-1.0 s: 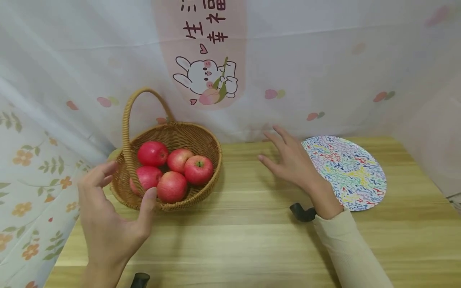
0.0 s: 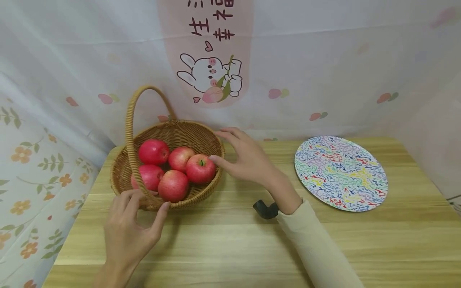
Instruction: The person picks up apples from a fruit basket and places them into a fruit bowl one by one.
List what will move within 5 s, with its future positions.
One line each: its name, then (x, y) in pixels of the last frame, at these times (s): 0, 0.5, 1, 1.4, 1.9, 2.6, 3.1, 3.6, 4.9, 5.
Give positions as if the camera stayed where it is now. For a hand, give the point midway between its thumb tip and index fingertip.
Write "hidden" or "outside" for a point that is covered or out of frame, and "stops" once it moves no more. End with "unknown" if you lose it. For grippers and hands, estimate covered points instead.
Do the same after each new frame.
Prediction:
red apple: (201, 169) (201, 169) (201, 169) (201, 169) (197, 169) (196, 168) (194, 165) (195, 161) (256, 152) (260, 152)
right hand: (214, 146) (195, 154) (190, 162) (191, 168) (192, 172) (191, 172) (188, 166) (189, 163) (251, 150) (257, 149)

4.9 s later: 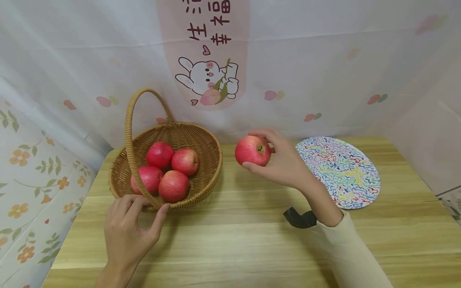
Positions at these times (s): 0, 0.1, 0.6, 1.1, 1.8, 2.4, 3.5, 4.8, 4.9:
red apple: (253, 152) (257, 152) (268, 153) (290, 144) (315, 139) (324, 139) stops
right hand: (248, 150) (253, 149) (269, 148) (293, 138) (319, 134) (325, 132) (327, 136) (318, 122) (316, 122)

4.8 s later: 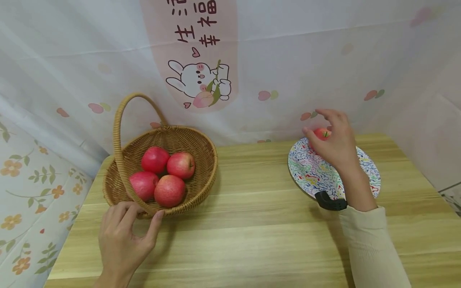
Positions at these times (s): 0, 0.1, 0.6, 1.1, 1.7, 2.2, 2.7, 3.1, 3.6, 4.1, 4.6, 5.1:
right hand: (313, 121) (311, 121) (298, 125) (281, 130) (241, 136) (198, 139) (177, 145) (171, 150) (156, 170) (162, 190) (163, 197) (160, 197)

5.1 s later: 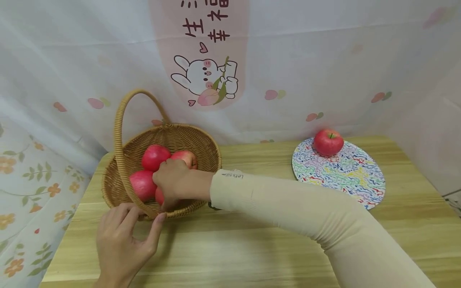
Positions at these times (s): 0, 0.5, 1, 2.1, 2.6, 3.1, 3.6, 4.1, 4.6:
red apple: (170, 194) (176, 192) (178, 192) (171, 169) (200, 161) (221, 152) (235, 145) (252, 138) (264, 137)
right hand: (162, 198) (171, 194) (172, 197) (169, 169) (197, 159) (220, 149) (236, 142) (253, 136) (265, 134)

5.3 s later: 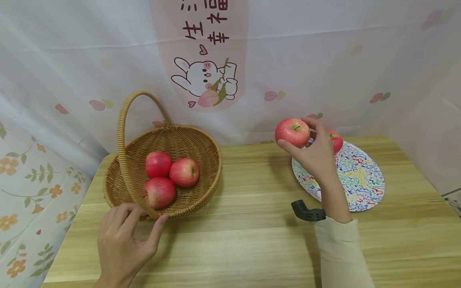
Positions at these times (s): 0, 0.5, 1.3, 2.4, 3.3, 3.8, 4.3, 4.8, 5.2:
red apple: (292, 134) (310, 135) (343, 139) (365, 145) (360, 150) stops
right hand: (293, 130) (313, 131) (347, 133) (370, 140) (365, 145) (366, 145) (367, 145) (371, 139) (372, 134)

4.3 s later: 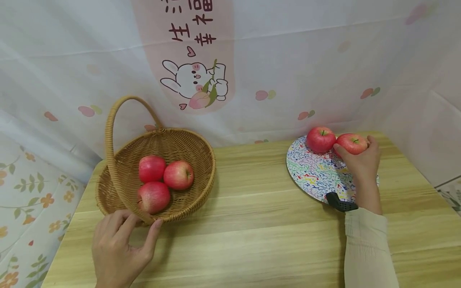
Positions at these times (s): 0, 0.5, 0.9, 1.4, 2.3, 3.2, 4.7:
right hand: (359, 140) (362, 134) (363, 129) (349, 122) (306, 124) (280, 128) (189, 143)

